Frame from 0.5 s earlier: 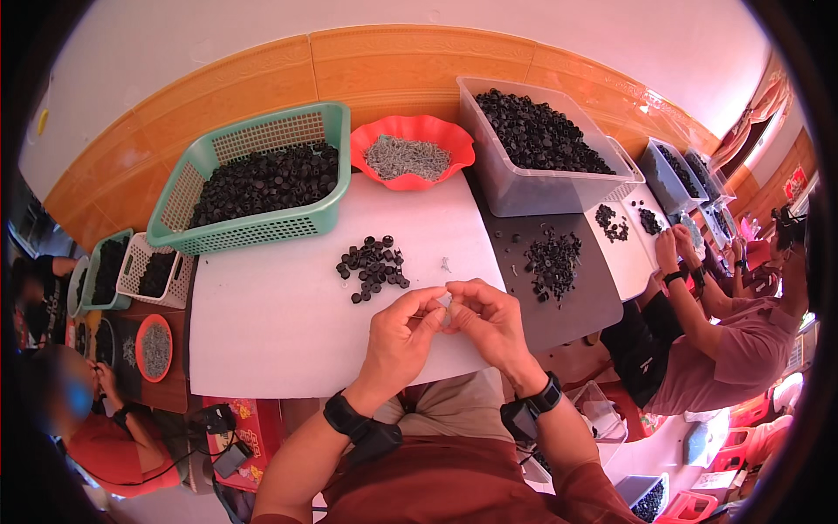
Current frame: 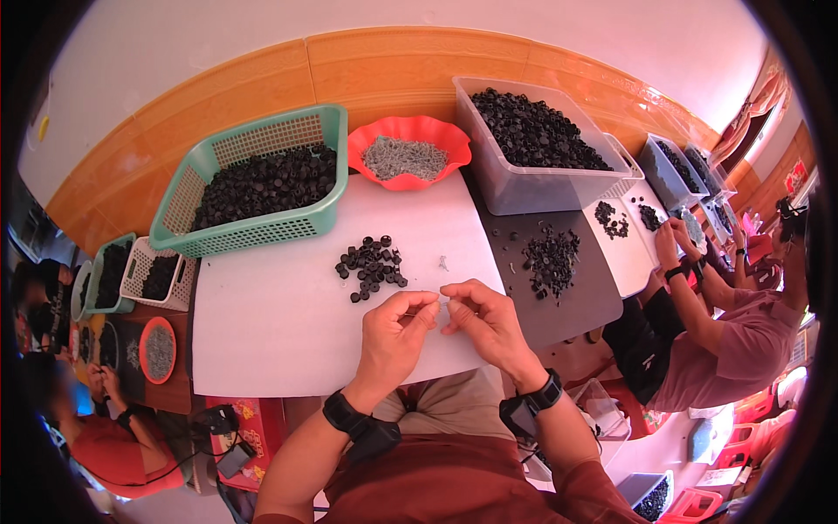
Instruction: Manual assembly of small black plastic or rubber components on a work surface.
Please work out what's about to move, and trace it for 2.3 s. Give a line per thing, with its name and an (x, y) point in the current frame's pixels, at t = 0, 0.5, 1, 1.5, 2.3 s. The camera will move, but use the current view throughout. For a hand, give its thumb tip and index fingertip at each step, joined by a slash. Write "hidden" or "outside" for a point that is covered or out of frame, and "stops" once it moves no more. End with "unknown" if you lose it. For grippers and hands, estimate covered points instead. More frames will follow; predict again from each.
right hand: (451, 306)/(444, 294) (450, 305)/(445, 308) (453, 304)/(448, 308) stops

